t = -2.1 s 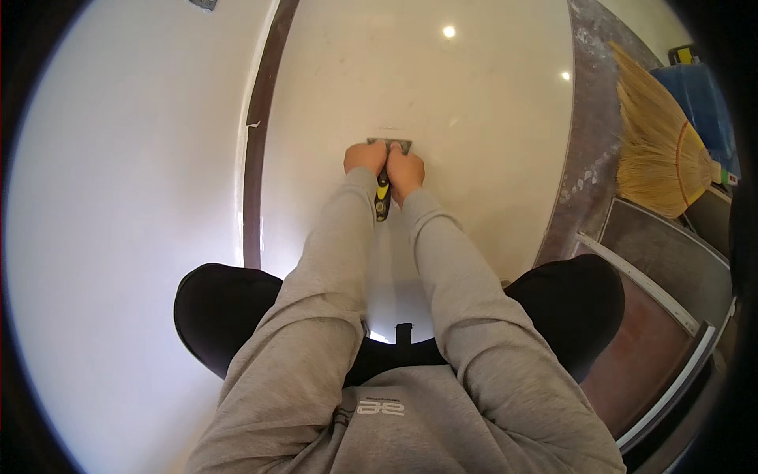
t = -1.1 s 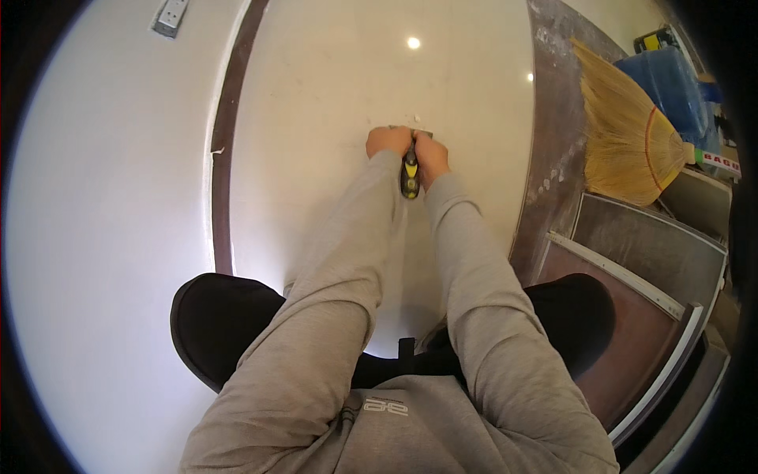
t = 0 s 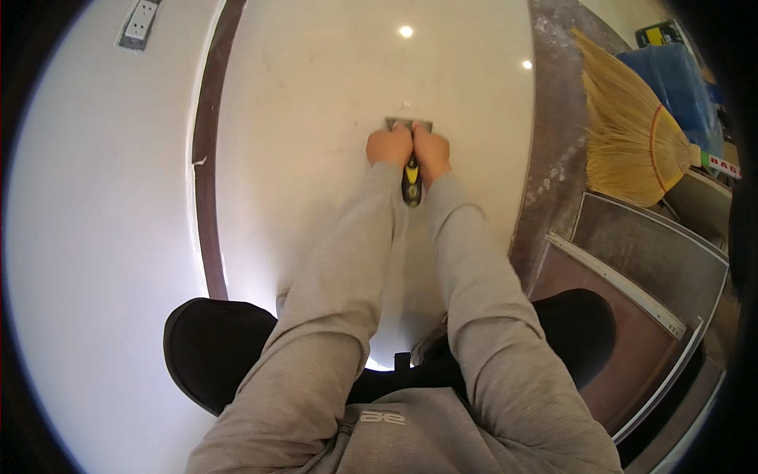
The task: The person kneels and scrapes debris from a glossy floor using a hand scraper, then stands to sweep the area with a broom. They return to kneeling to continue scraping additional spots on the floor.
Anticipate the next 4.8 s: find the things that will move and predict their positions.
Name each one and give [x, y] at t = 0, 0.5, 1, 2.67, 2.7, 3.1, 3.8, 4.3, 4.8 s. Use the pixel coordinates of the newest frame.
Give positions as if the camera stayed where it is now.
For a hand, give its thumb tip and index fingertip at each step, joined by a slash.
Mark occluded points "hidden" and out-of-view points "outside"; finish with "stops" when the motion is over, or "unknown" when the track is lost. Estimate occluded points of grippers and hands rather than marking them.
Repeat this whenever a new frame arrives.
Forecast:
metal hand scraper with black and yellow handle: [412, 159] [433, 143] [401, 153] [354, 177] [351, 180] [375, 163] [388, 143] [358, 154] [291, 165]
left hand: [411, 124]/[406, 134] [415, 112]/[413, 130] [379, 141]/[371, 148] [346, 144]/[343, 158] [343, 145]/[339, 159] [363, 132]/[356, 144] [366, 114]/[363, 133] [350, 126]/[346, 142] [292, 184]/[275, 156]
right hand: [430, 120]/[430, 136] [436, 114]/[430, 130] [385, 129]/[380, 142] [363, 133]/[368, 150] [362, 137]/[370, 152] [377, 126]/[384, 141] [386, 110]/[391, 130] [359, 114]/[370, 134] outside

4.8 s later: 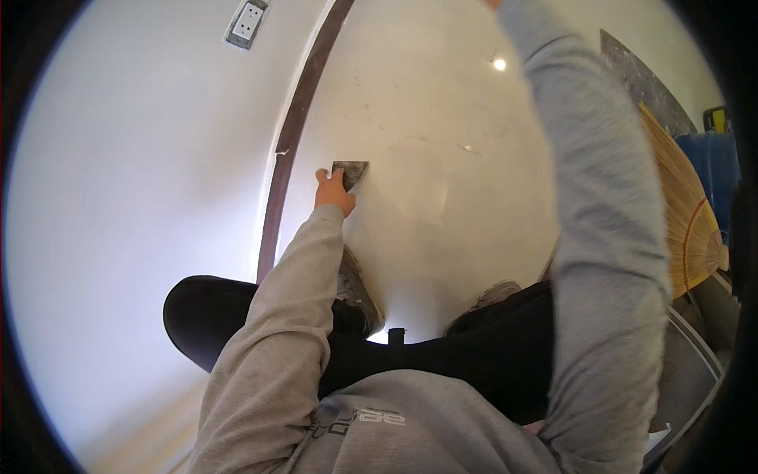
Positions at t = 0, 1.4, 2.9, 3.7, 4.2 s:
metal hand scraper with black and yellow handle: [347, 178] [338, 129] [347, 126] [345, 130] [318, 127]
left hand: [344, 194]/[335, 166] [330, 144]/[340, 125] [335, 139]/[354, 123] [331, 142]/[347, 125] [299, 145]/[312, 128]
right hand: outside [628, 135]/[632, 145] [610, 116]/[615, 118] [610, 116]/[614, 116] [568, 121]/[573, 120]

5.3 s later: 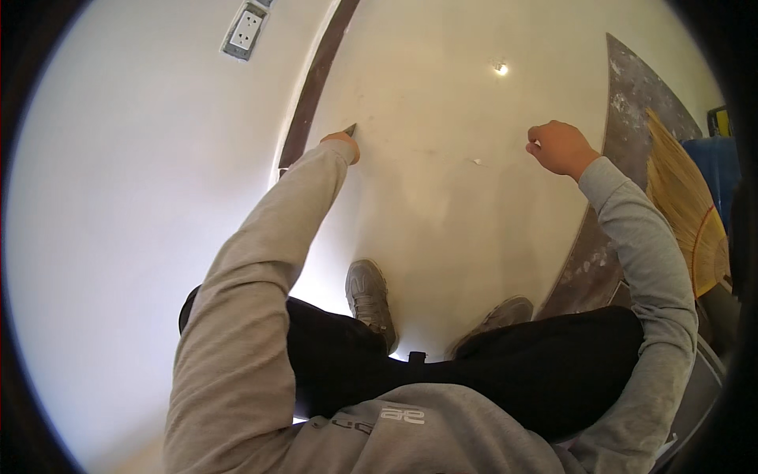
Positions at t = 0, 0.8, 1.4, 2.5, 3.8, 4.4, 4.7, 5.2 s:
metal hand scraper with black and yellow handle: [348, 133] [369, 135] [372, 127] [379, 128] stops
left hand: [349, 155]/[345, 152] [374, 147]/[363, 143] [377, 138]/[365, 139] [385, 135]/[371, 124] [381, 125]/[364, 131] stops

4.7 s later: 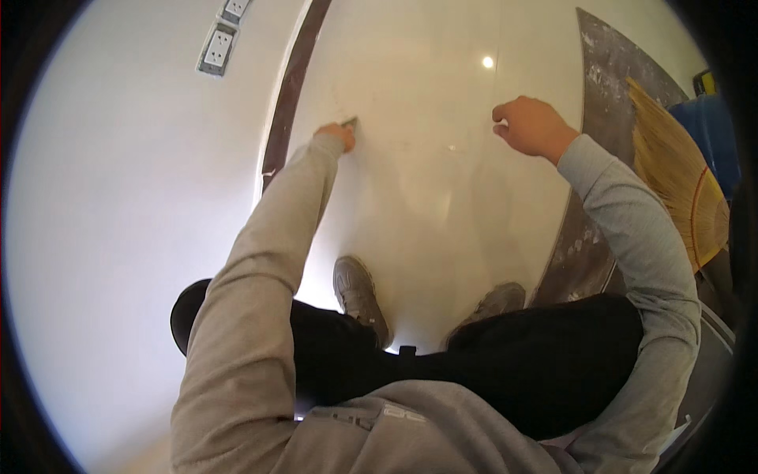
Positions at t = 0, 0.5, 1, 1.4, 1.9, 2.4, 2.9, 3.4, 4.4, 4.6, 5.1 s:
metal hand scraper with black and yellow handle: [347, 126] [350, 127] [345, 152] [356, 150] [350, 141] [371, 157] [377, 159] [375, 152] [404, 151] [401, 141] [400, 140]
left hand: [349, 122]/[336, 132] [349, 125]/[336, 136] [354, 159]/[342, 151] [358, 150]/[345, 148] [349, 143]/[337, 145] [374, 165]/[366, 148] [384, 165]/[373, 150] [379, 161]/[369, 146] [410, 166]/[398, 148] [406, 151]/[395, 134] [413, 148]/[404, 130]

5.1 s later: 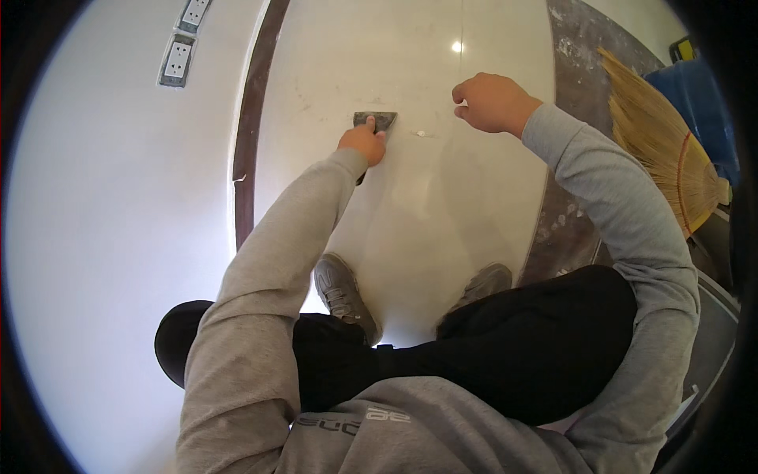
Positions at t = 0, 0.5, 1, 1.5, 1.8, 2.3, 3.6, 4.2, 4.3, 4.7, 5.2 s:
metal hand scraper with black and yellow handle: [372, 130] [422, 156] [399, 158] [394, 157] [393, 160] [391, 154] [385, 158] [440, 162] [437, 139] [467, 130] [463, 157]
left hand: [385, 136]/[375, 119] [425, 154]/[423, 152] [395, 156]/[403, 168] [389, 150]/[391, 170] [389, 151]/[388, 171] [383, 151]/[382, 166] [385, 148]/[381, 162] [434, 151]/[428, 165] [427, 134]/[423, 151] [446, 117]/[460, 129] [459, 149]/[458, 163]
right hand: [468, 113]/[471, 104] [440, 171]/[445, 138] [413, 182]/[417, 151] [400, 180]/[409, 156] [394, 179]/[406, 171] [383, 177]/[392, 177] [384, 179]/[389, 174] [438, 190]/[454, 166] [433, 163]/[449, 138] [471, 152]/[473, 139] [460, 180]/[469, 156]

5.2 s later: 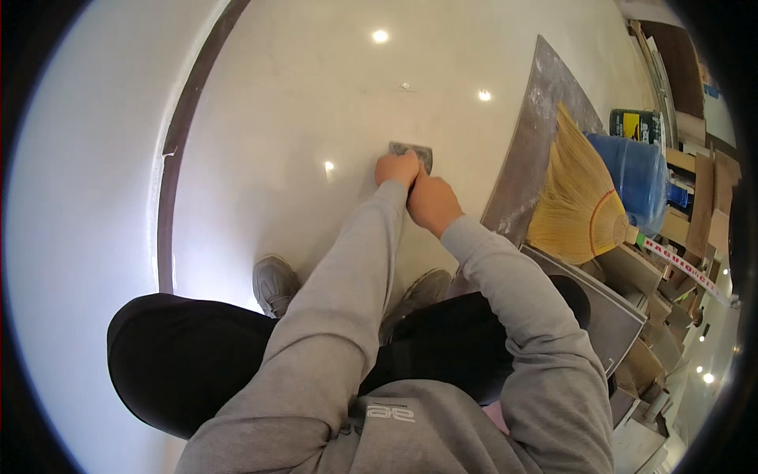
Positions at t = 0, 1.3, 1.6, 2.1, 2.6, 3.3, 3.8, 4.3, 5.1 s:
metal hand scraper with black and yellow handle: [417, 161] [417, 149] [418, 140] [423, 148] [412, 138] [419, 140] [418, 142] [400, 136] [378, 93]
left hand: [413, 151]/[403, 162] [415, 134]/[401, 146] [414, 131]/[399, 143] [414, 135]/[400, 147] [406, 131]/[392, 145] [418, 131]/[404, 141] [406, 130]/[397, 142] [374, 76]/[369, 77] [501, 39]/[497, 43]
right hand: [417, 185]/[427, 163] [421, 166]/[425, 147] [419, 163]/[424, 142] [419, 166]/[424, 145] [412, 164]/[420, 138] [420, 163]/[424, 133] [412, 161]/[418, 130] [396, 158]/[403, 148] [383, 107]/[389, 99]

